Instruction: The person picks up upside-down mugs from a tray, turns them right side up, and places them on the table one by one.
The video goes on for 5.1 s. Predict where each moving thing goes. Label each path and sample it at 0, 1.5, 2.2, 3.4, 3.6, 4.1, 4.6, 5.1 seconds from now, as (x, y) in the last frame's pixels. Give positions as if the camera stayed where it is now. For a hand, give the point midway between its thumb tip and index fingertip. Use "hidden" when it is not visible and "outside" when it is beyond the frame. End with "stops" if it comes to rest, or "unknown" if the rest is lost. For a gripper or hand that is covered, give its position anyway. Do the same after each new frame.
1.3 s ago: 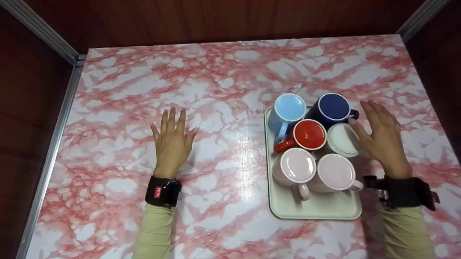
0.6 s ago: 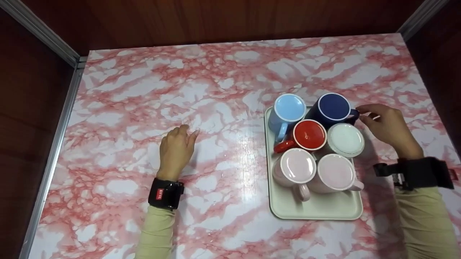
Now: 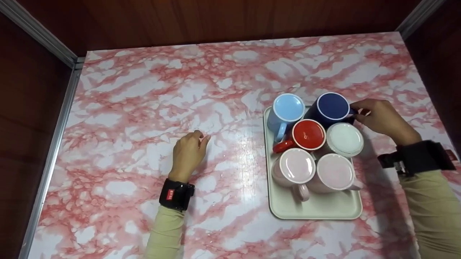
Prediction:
navy blue mug: (329, 109) (348, 87) (308, 106) (247, 107) (217, 104) (166, 106) stops
left hand: (210, 136) (236, 130) (288, 134) (249, 130) (220, 124) (174, 121) stops
right hand: (356, 110) (367, 109) (314, 134) (327, 128) (347, 120) (369, 118) stops

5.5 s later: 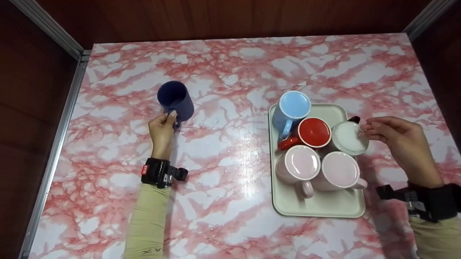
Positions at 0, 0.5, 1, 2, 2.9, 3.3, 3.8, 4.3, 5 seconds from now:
light blue mug: (292, 110) (292, 110) (292, 110) (295, 109) (292, 109) (289, 107) (285, 108) (301, 109) (313, 112)
left hand: (180, 112) (179, 112) (202, 108) (291, 124) (290, 121) (282, 114) (272, 114) (275, 117) (283, 127)
right hand: (373, 120) (375, 120) (378, 121) (376, 126) (372, 137) (369, 136) (352, 144) (306, 146) (305, 140)

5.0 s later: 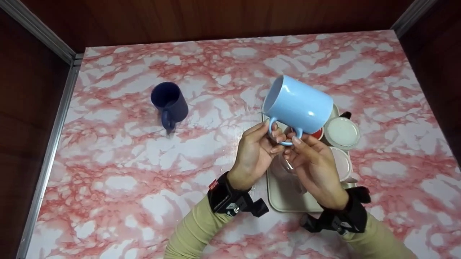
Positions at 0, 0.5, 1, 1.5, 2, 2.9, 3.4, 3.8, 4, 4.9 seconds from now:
light blue mug: (298, 105) (296, 102) (281, 92) (243, 81) (219, 90) (207, 100) (204, 99) (202, 97) stops
left hand: (275, 123) (275, 123) (251, 122) (219, 134) (206, 136) (203, 139) (204, 139) (204, 141) (205, 141) (213, 141)
right hand: (297, 135) (295, 134) (284, 126) (247, 108) (224, 110) (216, 116) (211, 119) (207, 120) (206, 120) (242, 92)

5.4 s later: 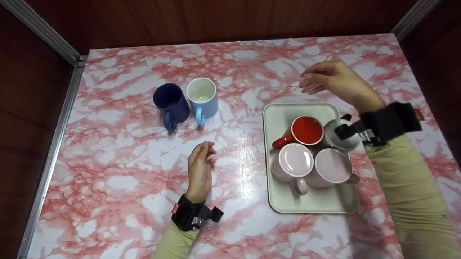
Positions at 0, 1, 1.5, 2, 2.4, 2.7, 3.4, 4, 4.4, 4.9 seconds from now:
white ribbed mug with black handle: (340, 135) (340, 135) (340, 135) (340, 136) (339, 136) (340, 137) (339, 136) (339, 128) (344, 120) (343, 109)
left hand: (214, 141) (243, 151) (245, 161) (244, 164) (242, 166) (238, 168) (236, 168) (236, 169) (235, 166) (243, 164)
right hand: (305, 75) (355, 106) (355, 113) (349, 118) (352, 121) (357, 127) (360, 133) (364, 132) (374, 128) (375, 121)

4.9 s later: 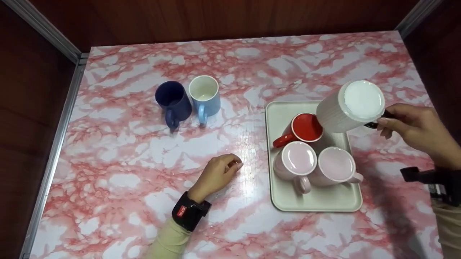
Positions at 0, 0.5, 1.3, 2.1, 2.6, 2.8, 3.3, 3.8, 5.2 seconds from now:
white ribbed mug with black handle: (350, 106) (324, 108) (291, 115) (281, 123) (278, 125) (277, 126) (275, 126) (262, 123) (241, 106)
left hand: (246, 162) (257, 160) (284, 157) (280, 152) (276, 152) (275, 153) (272, 154) (265, 148) (250, 120)
right hand: (379, 119) (354, 123) (312, 139) (296, 149) (289, 152) (287, 154) (278, 159) (287, 158) (344, 131)

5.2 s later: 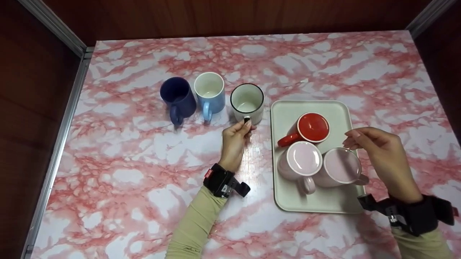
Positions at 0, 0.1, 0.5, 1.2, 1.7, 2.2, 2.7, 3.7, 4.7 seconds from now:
white ribbed mug with black handle: (247, 104) (247, 102) (243, 95) (240, 88) stops
left hand: (255, 119) (255, 117) (251, 110) (246, 103) (247, 111) (259, 116) (292, 132) (300, 136) (296, 130)
right hand: (352, 132) (352, 132) (355, 133) (358, 133) (356, 135) (356, 137) (356, 139) (350, 147) (353, 147)

